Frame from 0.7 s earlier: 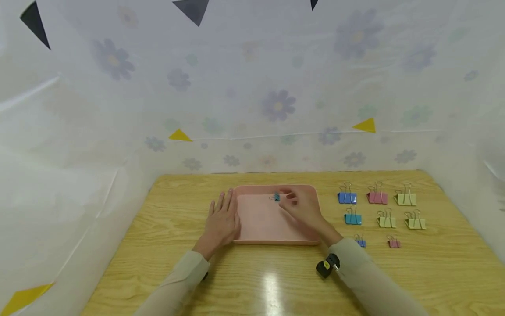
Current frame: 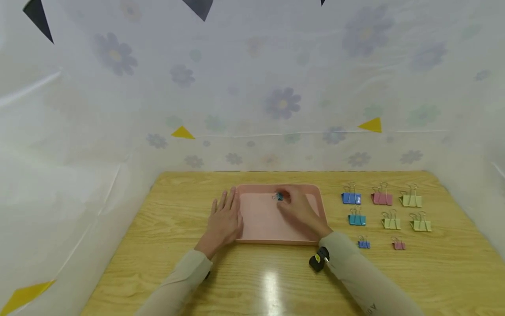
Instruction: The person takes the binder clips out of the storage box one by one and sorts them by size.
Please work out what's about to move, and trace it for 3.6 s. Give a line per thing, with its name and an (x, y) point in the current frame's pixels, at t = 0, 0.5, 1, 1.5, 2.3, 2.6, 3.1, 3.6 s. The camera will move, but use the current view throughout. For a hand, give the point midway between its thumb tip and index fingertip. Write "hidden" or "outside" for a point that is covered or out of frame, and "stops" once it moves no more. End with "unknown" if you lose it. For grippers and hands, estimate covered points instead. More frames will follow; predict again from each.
small teal binder clip: (279, 197) (283, 199) (285, 200) (286, 200) (295, 205) (298, 205) (306, 210) (317, 212)
right hand: (278, 196) (281, 200) (283, 202) (286, 201) (294, 208) (298, 207) (307, 210) (318, 213)

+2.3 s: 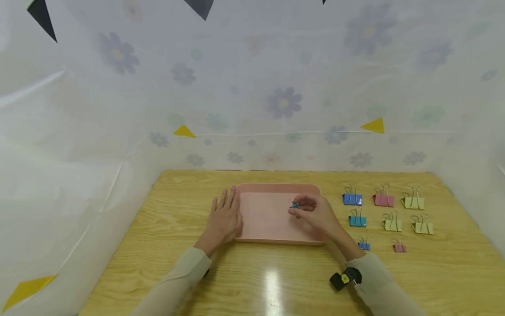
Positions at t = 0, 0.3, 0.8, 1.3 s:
small teal binder clip: (295, 205) (298, 205) (306, 210) (317, 212)
right hand: (294, 208) (297, 207) (307, 210) (317, 213)

